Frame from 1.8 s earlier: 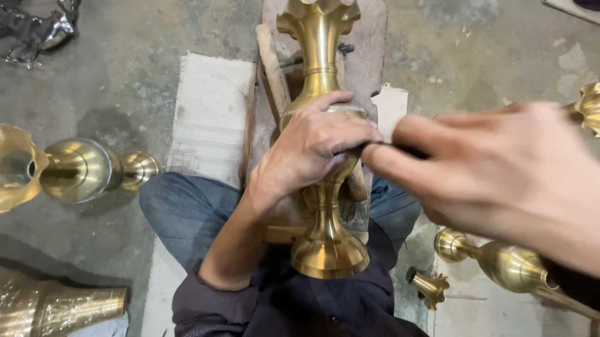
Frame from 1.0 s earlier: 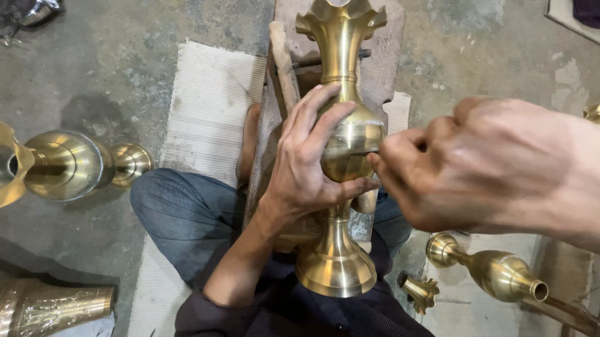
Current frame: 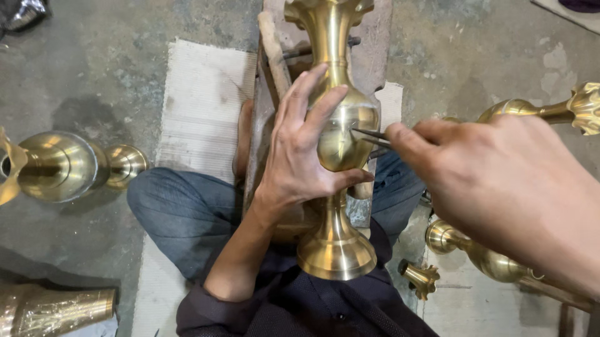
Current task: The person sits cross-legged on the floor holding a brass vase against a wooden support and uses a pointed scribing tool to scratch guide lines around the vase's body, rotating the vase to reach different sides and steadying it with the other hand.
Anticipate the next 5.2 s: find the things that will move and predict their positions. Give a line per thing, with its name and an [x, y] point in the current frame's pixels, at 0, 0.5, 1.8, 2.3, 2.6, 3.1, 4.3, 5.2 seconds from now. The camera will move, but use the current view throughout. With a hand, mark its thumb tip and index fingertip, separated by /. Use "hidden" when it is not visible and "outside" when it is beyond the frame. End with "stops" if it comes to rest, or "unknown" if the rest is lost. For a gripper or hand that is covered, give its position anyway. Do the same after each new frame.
black metal scribing divider: [386, 140] [390, 156] [402, 142] [463, 162] [437, 159] [424, 157] [411, 146] [380, 149]
left hand: [372, 180]/[344, 85] [368, 173]/[340, 89] [346, 176]/[314, 93] [338, 175]/[301, 93] [364, 158]/[309, 85] [362, 145]/[325, 89] [361, 147]/[325, 90] [356, 139]/[322, 98]
right hand: [441, 162]/[398, 125] [406, 194]/[380, 146] [449, 160]/[413, 133] [462, 174]/[468, 147] [430, 178]/[438, 139] [423, 176]/[424, 136] [410, 164]/[410, 133] [425, 149]/[448, 167]

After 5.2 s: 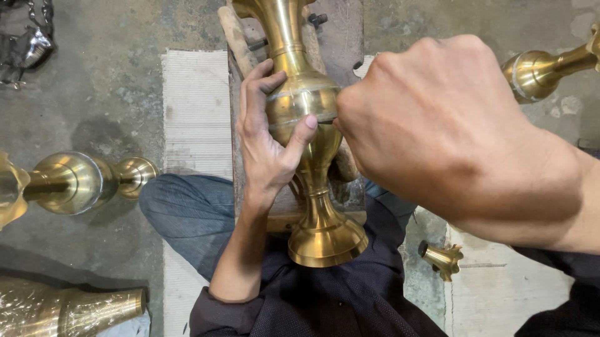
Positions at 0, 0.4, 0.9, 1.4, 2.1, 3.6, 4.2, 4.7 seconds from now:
black metal scribing divider: [330, 123] hidden hidden hidden hidden [338, 120] [364, 107] [362, 108]
left hand: [316, 116]/[280, 79] [315, 123]/[280, 81] [321, 130]/[284, 85] [323, 127]/[284, 85] [320, 126]/[284, 85] [304, 141]/[280, 83] [299, 143]/[278, 76] [299, 146]/[290, 69]
right hand: [376, 115]/[406, 132] [375, 122]/[414, 134] [371, 122]/[393, 134] [374, 120]/[407, 136] [374, 119]/[406, 134] [360, 115]/[373, 114] [381, 116]/[349, 100] [375, 124]/[346, 105]

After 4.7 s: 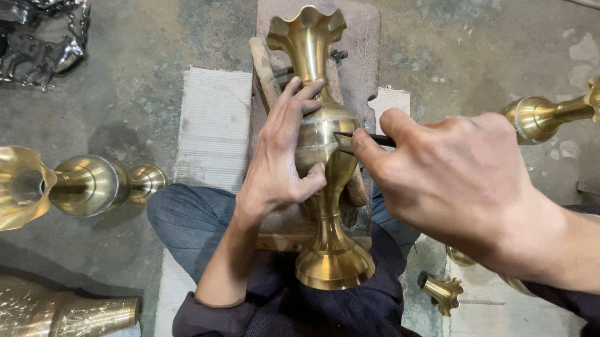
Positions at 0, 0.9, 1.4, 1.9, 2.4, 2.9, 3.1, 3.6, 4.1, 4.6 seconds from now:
brass vase with fluted rim: [324, 145] [323, 143] [322, 147] [320, 153] [318, 150] [323, 147] [324, 144] [324, 145] [323, 146] [325, 163]
black metal scribing divider: [380, 141] [381, 136] [370, 159] [356, 164] [380, 167] [376, 169] [376, 172] [359, 152] [354, 165] [361, 158]
left hand: [316, 169]/[315, 99] [318, 166]/[316, 100] [318, 169]/[313, 112] [322, 172]/[312, 113] [314, 172]/[309, 111] [318, 170]/[314, 110] [317, 171]/[314, 113] [318, 170]/[314, 116] [323, 171]/[318, 94] [346, 163]/[354, 143]
right hand: [391, 157]/[365, 137] [398, 147]/[359, 123] [382, 179]/[391, 156] [401, 156]/[416, 182] [387, 182]/[364, 150] [386, 191]/[363, 153] [403, 188]/[371, 155] [398, 149]/[391, 136] [399, 153]/[399, 161] [356, 158]/[342, 119]

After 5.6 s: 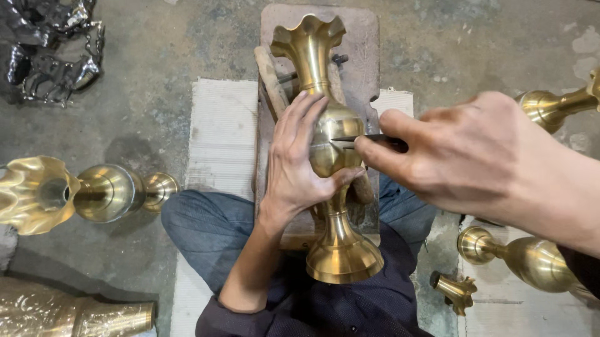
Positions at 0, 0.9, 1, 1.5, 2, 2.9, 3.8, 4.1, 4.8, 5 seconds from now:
black metal scribing divider: [380, 140] [383, 151] [371, 155] [375, 160] [452, 145] [412, 151] [408, 151] [409, 150] [397, 150] [374, 146]
left hand: [362, 171]/[320, 98] [357, 172]/[320, 104] [362, 175]/[321, 105] [352, 175]/[321, 106] [336, 179]/[296, 109] [358, 184]/[366, 154] [358, 185]/[370, 149] [358, 183]/[371, 148] [356, 180]/[366, 149] [363, 175]/[364, 149]
right hand: [410, 151]/[370, 132] [415, 171]/[386, 136] [410, 171]/[402, 155] [392, 141]/[423, 166] [439, 156]/[436, 132] [412, 170]/[415, 136] [411, 170]/[408, 139] [411, 169]/[408, 136] [429, 165]/[393, 148] [413, 162]/[384, 147]

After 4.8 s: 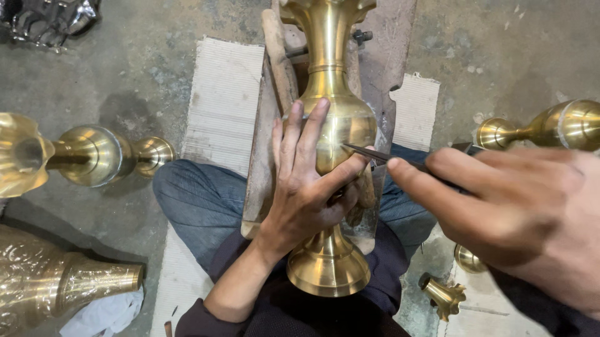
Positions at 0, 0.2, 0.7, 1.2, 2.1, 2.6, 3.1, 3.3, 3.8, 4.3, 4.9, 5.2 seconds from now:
brass vase with fluted rim: [336, 137] [335, 137] [336, 137] [336, 137] [337, 137] [337, 136] [337, 140] [336, 139] [337, 146] [330, 139] [326, 147] [332, 141]
black metal scribing divider: [403, 165] [377, 157] [381, 152] [400, 156] [380, 156] [354, 154] [419, 156] [419, 157] [388, 150] [433, 155] [393, 151] [396, 149]
left hand: [352, 186]/[368, 155] [360, 183]/[366, 156] [350, 184]/[368, 155] [348, 191]/[369, 156] [355, 185]/[369, 155] [359, 184]/[366, 157] [353, 184]/[370, 155] [350, 183]/[369, 154] [355, 178]/[347, 108] [366, 149]/[381, 141] [366, 151]/[375, 123] [355, 174]/[333, 91]
right hand: [438, 190]/[399, 162] [420, 183]/[389, 159] [427, 175]/[406, 157] [417, 175]/[422, 167] [422, 184]/[395, 161] [399, 180]/[396, 158] [414, 175]/[418, 142] [416, 178]/[417, 141] [421, 158]/[394, 145] [370, 242]/[338, 103] [451, 164]/[386, 146] [461, 164]/[383, 154]

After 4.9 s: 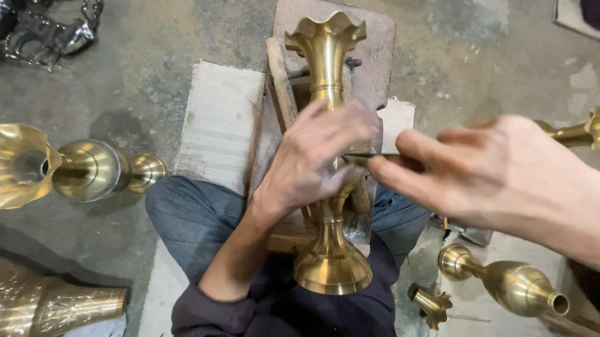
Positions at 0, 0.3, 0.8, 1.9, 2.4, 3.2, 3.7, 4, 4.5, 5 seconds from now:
black metal scribing divider: [389, 157] [392, 155] [376, 152] [405, 162] [354, 166] [396, 176] [388, 159] [455, 179] [452, 193] [440, 181]
left hand: [366, 158]/[374, 133] [356, 178]/[337, 107] [363, 182]/[340, 109] [364, 190]/[340, 111] [327, 191]/[335, 112] [323, 185]/[338, 117] [341, 187]/[328, 118] [322, 188]/[313, 121] [347, 189]/[301, 118] [346, 183]/[304, 117]
right hand: [438, 166]/[383, 153] [445, 166]/[381, 160] [444, 144]/[378, 151] [417, 183]/[413, 154] [409, 201]/[377, 165] [431, 198]/[386, 175] [438, 180]/[401, 151] [447, 190]/[461, 155] [441, 208]/[453, 172] [434, 197]/[438, 156]

